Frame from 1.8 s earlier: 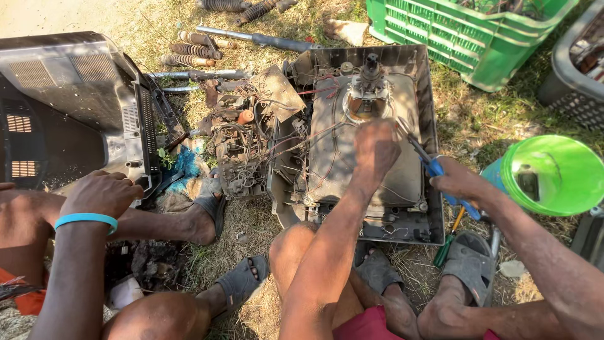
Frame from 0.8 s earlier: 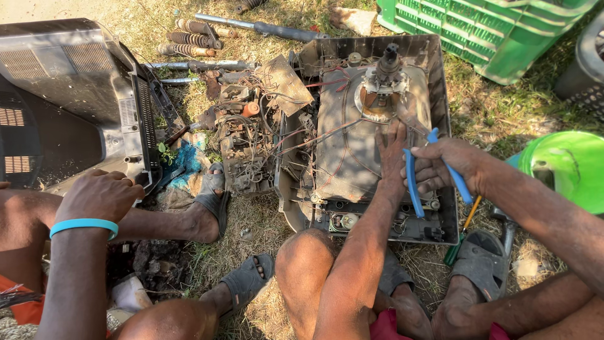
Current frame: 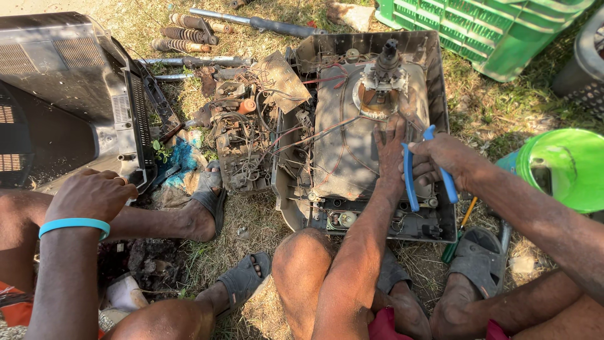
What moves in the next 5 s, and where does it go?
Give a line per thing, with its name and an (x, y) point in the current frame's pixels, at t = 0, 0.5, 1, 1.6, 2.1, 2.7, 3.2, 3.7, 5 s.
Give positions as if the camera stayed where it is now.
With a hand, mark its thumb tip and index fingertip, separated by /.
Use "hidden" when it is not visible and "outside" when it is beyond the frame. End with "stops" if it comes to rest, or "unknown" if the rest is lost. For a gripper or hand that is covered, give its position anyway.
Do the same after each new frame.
blue-handled cutting pliers: (420, 143) (416, 139) (407, 140) (417, 144) (421, 137) (430, 150) (481, 141) (456, 135) (450, 124)
left hand: (425, 145)/(419, 128) (422, 145)/(416, 130) (419, 148)/(413, 131) (420, 139)/(413, 114) (419, 146)/(411, 119) (422, 145)/(410, 115) (431, 81)/(425, 76) (432, 51)/(428, 49) (398, 99)/(389, 75)
right hand: (411, 143)/(407, 155) (408, 140)/(403, 151) (394, 136)/(394, 149) (408, 149)/(403, 161) (411, 142)/(413, 156) (417, 155)/(418, 164) (470, 151)/(467, 157) (447, 142)/(442, 148) (439, 130)/(442, 132)

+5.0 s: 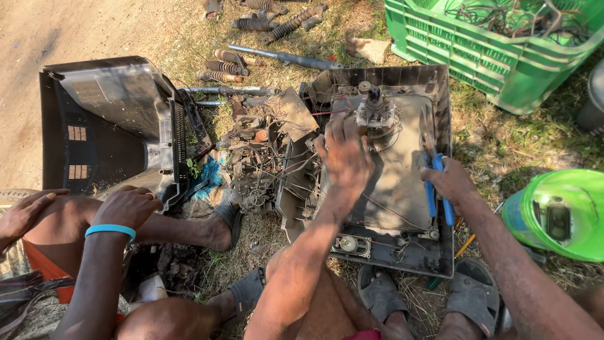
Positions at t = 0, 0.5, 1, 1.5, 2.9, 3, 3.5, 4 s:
blue-handled cutting pliers: (432, 166) (427, 172) (428, 176) (401, 195) (336, 159) (338, 160) (335, 134) (310, 234)
left hand: (367, 144)/(356, 122) (365, 99)/(370, 92) (352, 83)/(346, 89) (295, 111)/(294, 114) (279, 113)/(278, 112) (279, 114)/(279, 113) (263, 113)/(271, 114) (221, 166)/(195, 153)
right hand: (420, 172)/(426, 173) (415, 182)/(421, 185) (418, 182)/(424, 183) (391, 205)/(391, 211) (325, 163)/(329, 171) (326, 164)/(331, 172) (326, 137)/(329, 146) (300, 241)/(302, 245)

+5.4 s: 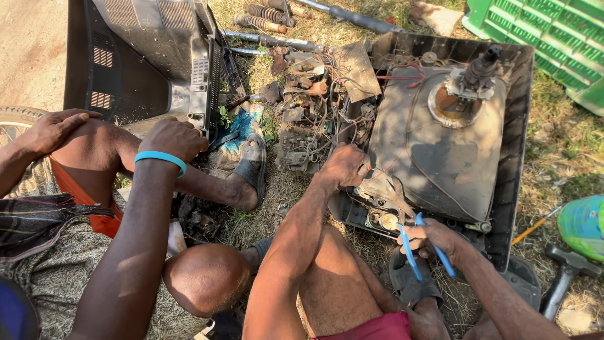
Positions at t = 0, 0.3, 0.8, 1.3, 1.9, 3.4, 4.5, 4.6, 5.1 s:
blue-handled cutting pliers: (411, 224) (404, 207) (383, 216) (428, 229) (446, 248) (569, 265) (558, 258) (558, 256) (547, 254)
dusty circuit board with wires: (310, 113) (310, 113) (295, 111) (327, 156) stops
left hand: (193, 151)/(202, 149) (195, 151)/(204, 149) (191, 150)/(190, 153) (195, 148)/(199, 150) (202, 152)/(209, 155) (462, 213)/(466, 207) (495, 230)/(498, 221) (495, 230)/(499, 221) (488, 225)/(493, 218)
right hand: (404, 228)/(401, 233) (399, 209)/(394, 218) (381, 224)/(374, 229) (423, 234)/(416, 234) (440, 259)/(437, 257) (556, 275)/(565, 287) (552, 271)/(565, 281) (552, 270)/(565, 280) (545, 274)/(557, 282)

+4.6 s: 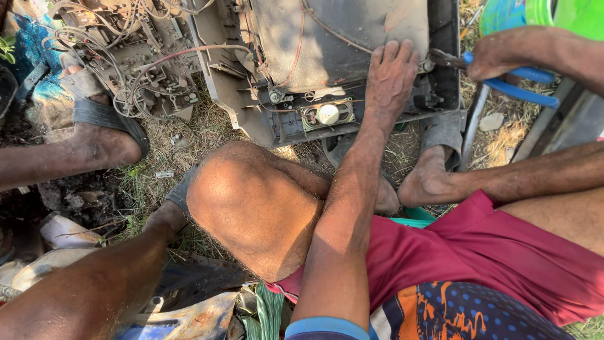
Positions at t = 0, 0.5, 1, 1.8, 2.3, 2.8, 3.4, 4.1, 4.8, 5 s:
blue-handled cutting pliers: (476, 63) (466, 65) (464, 68) (458, 83) (464, 88) (461, 86) (499, 95) (417, 136) (290, 117) (283, 115)
long reddish-brown cable: (338, 34) (338, 34) (338, 34) (338, 34) (338, 34) (338, 34) (338, 34) (338, 34) outside outside
left hand: (414, 60)/(417, 46) (406, 56)/(410, 45) (401, 55)/(404, 43) (403, 56)/(407, 46) (407, 57)/(415, 42) (411, 62)/(421, 47) (417, 78)/(430, 59) outside (257, 59)/(258, 51) (254, 60)/(254, 49)
right hand: (470, 82)/(481, 87) (464, 88)/(474, 92) (457, 98)/(467, 100) (450, 105)/(464, 108) (448, 107)/(466, 108) (454, 107)/(462, 110) (494, 112)/(468, 102) (412, 157)/(400, 145) (279, 121)/(270, 132) (264, 108)/(258, 125)

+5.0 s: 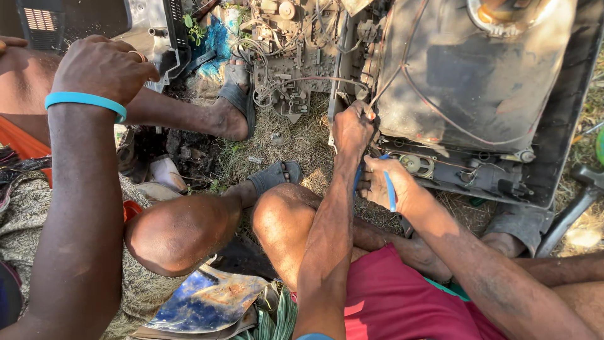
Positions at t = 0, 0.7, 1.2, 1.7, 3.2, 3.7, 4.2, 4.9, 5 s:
blue-handled cutting pliers: (373, 163) (360, 155) (354, 156) (349, 153) (360, 156) (336, 151) (349, 150) (439, 218) (458, 217)
long reddish-brown cable: (404, 66) (402, 72) (401, 71) (399, 70) (398, 65) (391, 66) (392, 65) outside outside
left hand: (366, 113)/(369, 105) (361, 119)/(362, 112) (361, 120)/(366, 115) (362, 117)/(362, 112) (361, 106)/(362, 101) (362, 113)/(366, 108) (365, 108)/(364, 103) outside outside
right hand: (361, 153)/(349, 163) (346, 151)/(337, 152) (340, 144)/(344, 155) (341, 142)/(334, 146) (342, 156)/(339, 163) (333, 133)/(319, 138) (345, 137)/(331, 141) (429, 221)/(415, 221) (447, 220)/(429, 218)

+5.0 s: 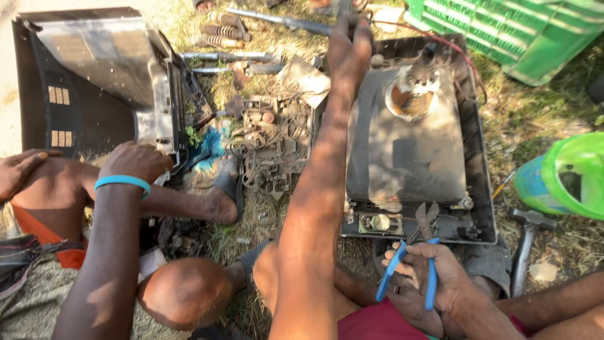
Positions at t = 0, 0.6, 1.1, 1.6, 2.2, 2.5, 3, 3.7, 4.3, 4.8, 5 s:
blue-handled cutting pliers: (418, 244) (436, 234) (445, 210) (428, 147) (421, 128) (421, 134) (434, 123) (426, 113) (411, 122) (413, 120) (418, 114)
long reddish-brown cable: (448, 44) (449, 156) (449, 156) (449, 156) hidden hidden hidden hidden hidden hidden hidden
left hand: (359, 27)/(362, 27) (388, 161)/(379, 136) (444, 194)/(446, 200) (419, 142)/(421, 143) (409, 119)/(417, 124) (413, 132)/(416, 124) (432, 123)/(429, 119) (408, 125)/(395, 98) (394, 127)/(383, 104) (392, 119)/(384, 94) (399, 114)/(391, 90)
right hand: (410, 247)/(398, 250) (425, 233)/(413, 236) (437, 223)/(428, 217) (450, 157)/(440, 157) (441, 129)/(433, 136) (439, 137)/(433, 148) (426, 143)/(432, 131) (415, 115)/(421, 111) (409, 109)/(400, 121) (412, 107)/(399, 113) (419, 103)/(407, 105)

